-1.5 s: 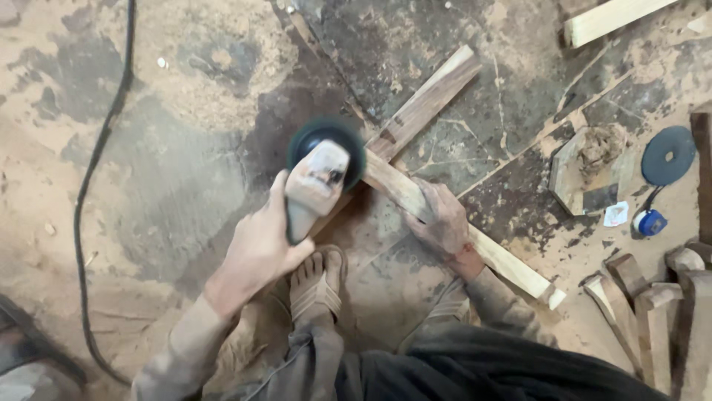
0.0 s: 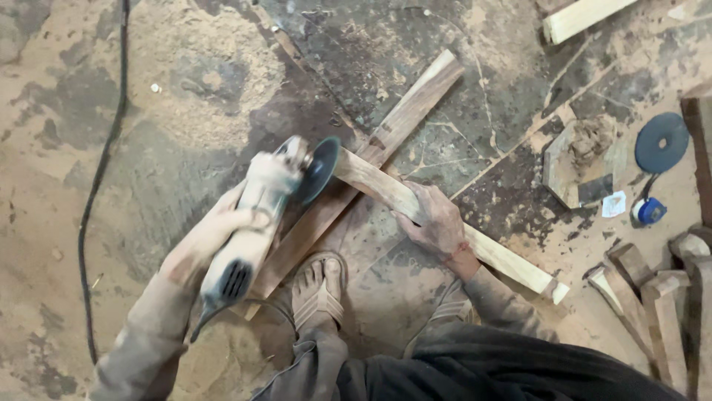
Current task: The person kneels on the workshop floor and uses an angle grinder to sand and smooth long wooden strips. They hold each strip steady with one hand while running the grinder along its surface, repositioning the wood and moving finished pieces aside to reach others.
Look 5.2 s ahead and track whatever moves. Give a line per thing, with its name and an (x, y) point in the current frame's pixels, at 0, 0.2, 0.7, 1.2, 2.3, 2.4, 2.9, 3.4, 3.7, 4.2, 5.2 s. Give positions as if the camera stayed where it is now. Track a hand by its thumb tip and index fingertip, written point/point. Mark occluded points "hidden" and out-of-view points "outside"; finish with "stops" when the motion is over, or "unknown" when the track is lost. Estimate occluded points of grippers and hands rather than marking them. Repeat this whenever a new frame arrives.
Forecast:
angle grinder: (263, 217) (265, 221) (275, 224) (283, 222) (223, 266) (215, 267) (228, 260) (261, 243) (275, 219) (279, 217) (288, 214)
curved two-tone wooden strip: (447, 225) (446, 224) (447, 225) (449, 228) (437, 213) (437, 219) (446, 219) (438, 219) (442, 221) stops
left hand: (266, 219)/(280, 187) (268, 236)/(278, 194) (285, 248)/(261, 189) (292, 255)/(256, 192) (248, 298)/(183, 249) (240, 298)/(180, 248) (245, 287)/(205, 237) (265, 266)/(262, 221) (279, 233)/(281, 192) (282, 234)/(284, 192) (295, 238)/(267, 189)
right hand: (397, 213)/(406, 181) (398, 213)/(406, 181) (404, 206)/(408, 183) (413, 202)/(407, 185) (415, 209)/(422, 190) (416, 209)/(421, 188) (418, 224)/(405, 197) (414, 221)/(407, 194) stops

